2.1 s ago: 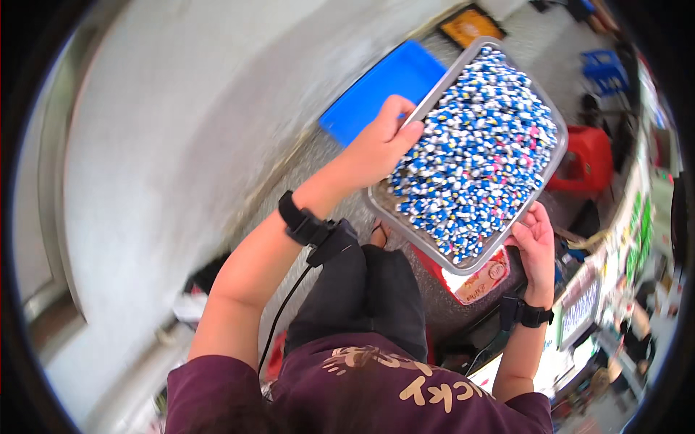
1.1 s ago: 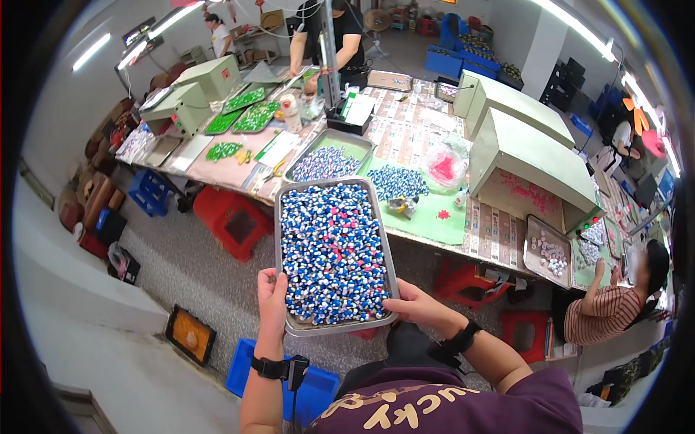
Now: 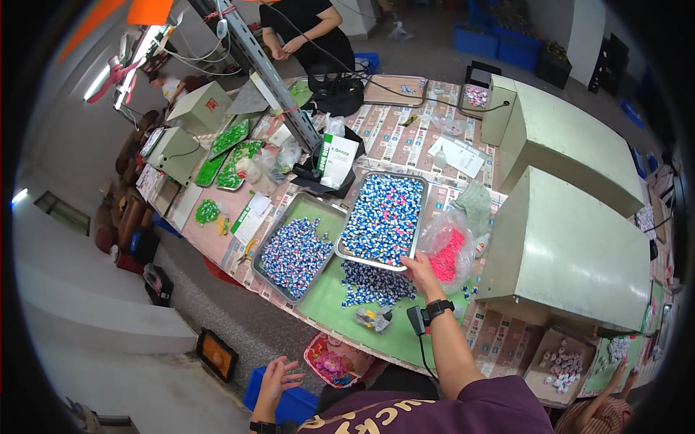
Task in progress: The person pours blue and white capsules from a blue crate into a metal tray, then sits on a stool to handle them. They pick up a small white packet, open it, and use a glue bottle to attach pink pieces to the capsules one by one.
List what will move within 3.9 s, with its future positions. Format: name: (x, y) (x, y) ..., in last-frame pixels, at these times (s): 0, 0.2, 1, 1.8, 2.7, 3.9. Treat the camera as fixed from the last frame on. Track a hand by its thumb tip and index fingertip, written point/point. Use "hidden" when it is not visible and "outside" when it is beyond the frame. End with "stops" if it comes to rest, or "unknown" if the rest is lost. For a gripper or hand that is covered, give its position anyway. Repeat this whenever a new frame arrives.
metal tray full of blue and white capsules: (383, 219) (385, 218) (397, 211) stops
left hand: (279, 361)/(285, 358) (276, 367)/(282, 363) (277, 375)/(284, 373) (284, 386)/(291, 383) (253, 331)/(260, 329) (309, 347)/(306, 342)
right hand: (401, 256)/(399, 248) (405, 253)/(402, 245) (413, 245)/(413, 234) (420, 249)/(428, 240) (430, 385)/(430, 375) (421, 335)/(424, 325)

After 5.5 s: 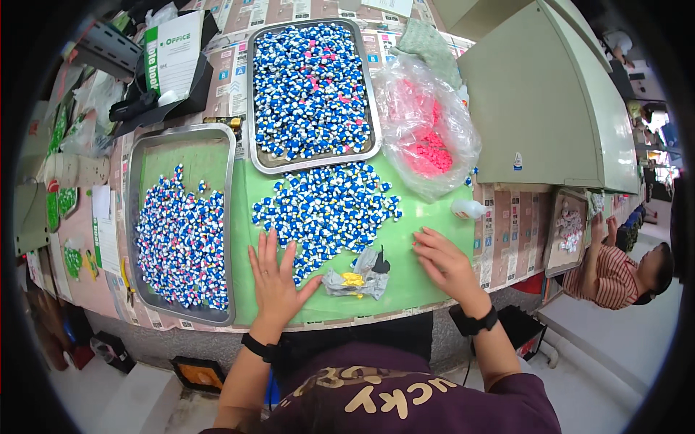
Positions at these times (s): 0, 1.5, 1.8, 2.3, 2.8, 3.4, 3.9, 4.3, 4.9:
crumpled grey and yellow wrapper: (358, 279) (368, 276) (356, 279) (385, 257) (373, 260) (370, 261) (370, 272) (382, 280) (379, 275)
small white packet with clear cap: hidden hidden hidden (378, 285) (356, 301) (350, 300) (349, 304) (350, 309) (352, 309)
left hand: (316, 276)/(292, 242) (362, 295)/(356, 260) (364, 290)/(354, 255) (365, 288)/(360, 264) (366, 298)/(370, 260) (368, 301)/(358, 278) (370, 311)/(359, 290) (363, 323)/(363, 292) (368, 323)/(357, 294)
right hand: (423, 258)/(418, 246) (440, 245)/(441, 238) (386, 286)/(373, 280) (391, 272)/(396, 247) (393, 289)/(400, 256) (376, 296)/(383, 283) (386, 294)/(393, 294) (401, 302)/(408, 298) (390, 313)/(402, 305)

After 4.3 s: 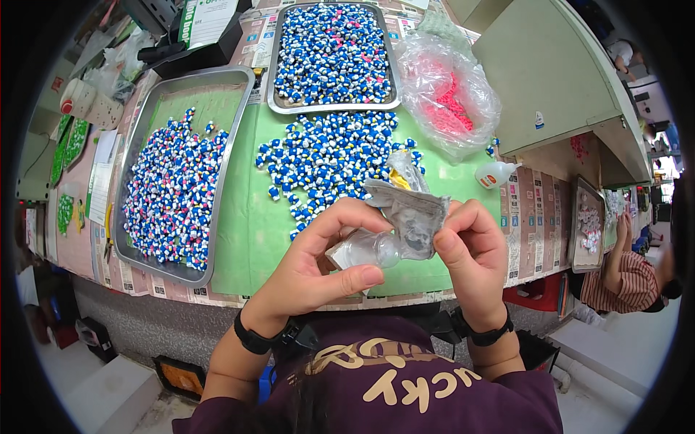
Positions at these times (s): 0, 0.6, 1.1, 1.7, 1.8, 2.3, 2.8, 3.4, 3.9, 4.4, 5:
crumpled grey and yellow wrapper: (408, 208) (405, 202) (432, 209) (439, 219) (455, 195) (424, 229) (496, 215) (465, 222) (469, 191) (429, 195) (430, 209)
small white packet with clear cap: (364, 253) (366, 256) (369, 250) (368, 251) (370, 246) (362, 236) (374, 255) (363, 252) stops
left hand: (380, 275)/(383, 229) (386, 280)/(374, 233) (390, 276)/(374, 231) (390, 271)/(377, 224) (391, 272)/(378, 225) (377, 262)/(373, 220) (374, 285)/(389, 224) (359, 249)/(367, 218) (346, 225)/(374, 221) (358, 248)/(362, 219) (368, 249)/(376, 225)
right hand: (434, 241)/(442, 238) (417, 261)/(434, 248) (443, 250)/(459, 246) (446, 256)/(461, 252) (453, 245)/(468, 240) (442, 260)/(459, 255) (467, 256)/(493, 246) (448, 245)/(471, 250) (456, 221)/(481, 224) (432, 226)/(444, 194) (474, 194)/(447, 178)

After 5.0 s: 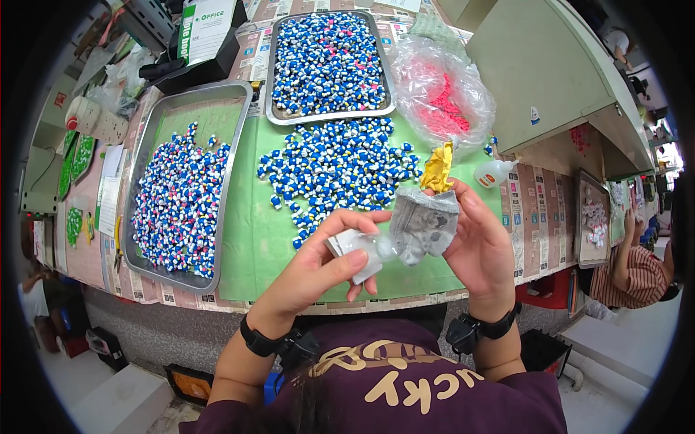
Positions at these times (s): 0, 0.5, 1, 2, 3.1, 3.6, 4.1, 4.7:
crumpled grey and yellow wrapper: (425, 212) (419, 217) (420, 213) (421, 215) (391, 230) (414, 249) (389, 273) (387, 267)
small white packet with clear cap: (361, 253) (357, 256) (361, 258) (352, 249) (356, 254) (358, 257) (355, 266) (351, 267)
left hand: (363, 253)/(372, 229) (360, 260)/(372, 235) (362, 259)/(377, 234) (364, 251)/(368, 227) (380, 271)/(365, 227) (364, 283)/(368, 232) stops
right hand: (468, 194)/(441, 180) (460, 209)/(437, 189) (461, 215)/(438, 196) (402, 256)/(409, 245) (398, 265)/(397, 258) (424, 265)/(457, 279) (400, 279)/(428, 295) (404, 288)/(427, 304)

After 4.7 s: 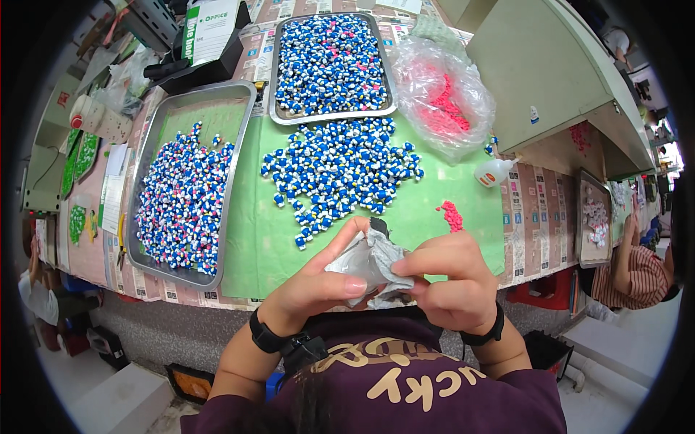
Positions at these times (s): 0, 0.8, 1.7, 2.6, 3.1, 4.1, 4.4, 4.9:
crumpled grey and yellow wrapper: (389, 263) (387, 267) (388, 266) (390, 270) (387, 267) (409, 255) (382, 263) (411, 243)
left hand: (364, 280)/(367, 231) (349, 259)/(382, 240) (370, 283)/(368, 229) (378, 288)/(381, 235) (389, 290)/(380, 232) (384, 311)/(345, 242) (386, 302)/(346, 242) (322, 273)/(352, 222)
right hand: (405, 283)/(428, 298) (404, 298)/(417, 296) (410, 274)/(416, 255) (409, 275)/(431, 261) (407, 271)/(430, 269) (429, 257)/(440, 242) (406, 270)/(408, 254) (442, 247)/(436, 231)

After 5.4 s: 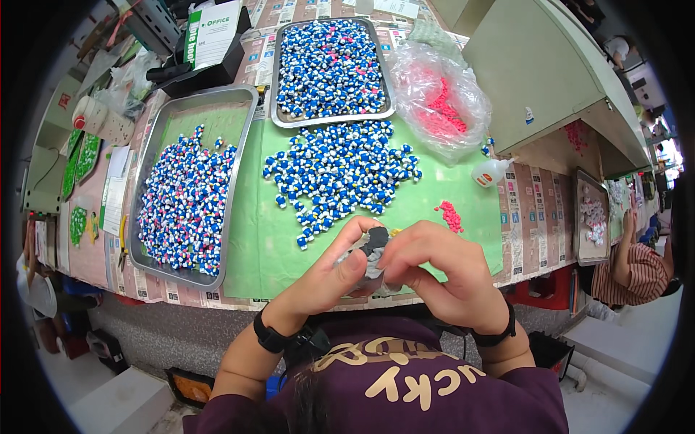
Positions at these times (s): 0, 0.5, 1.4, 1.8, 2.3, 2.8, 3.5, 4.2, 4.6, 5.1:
crumpled grey and yellow wrapper: (376, 252) (413, 234) (384, 233) (400, 239) (394, 237) (551, 237) (551, 152) (463, 141) (451, 158) (440, 154)
small white packet with clear cap: (352, 264) (357, 241) (352, 247) (354, 264) (350, 258) (347, 263) (380, 257) (384, 250) stops
left hand: (356, 253)/(380, 231) (345, 237)/(343, 206) (361, 251)/(343, 227) (340, 262)/(343, 231) (351, 245)/(347, 226) (340, 256)/(338, 232) (393, 272)/(397, 251) (382, 266)/(386, 230) (377, 267)/(377, 224) (371, 265)/(372, 220)
right hand: (394, 275)/(393, 271) (435, 237)/(446, 219) (395, 255)/(401, 246) (413, 262)/(420, 252) (402, 286)/(398, 278) (601, 251)/(613, 249) (572, 165)/(576, 159) (496, 139)/(494, 128) (465, 170)/(463, 162) (440, 167)/(441, 155)

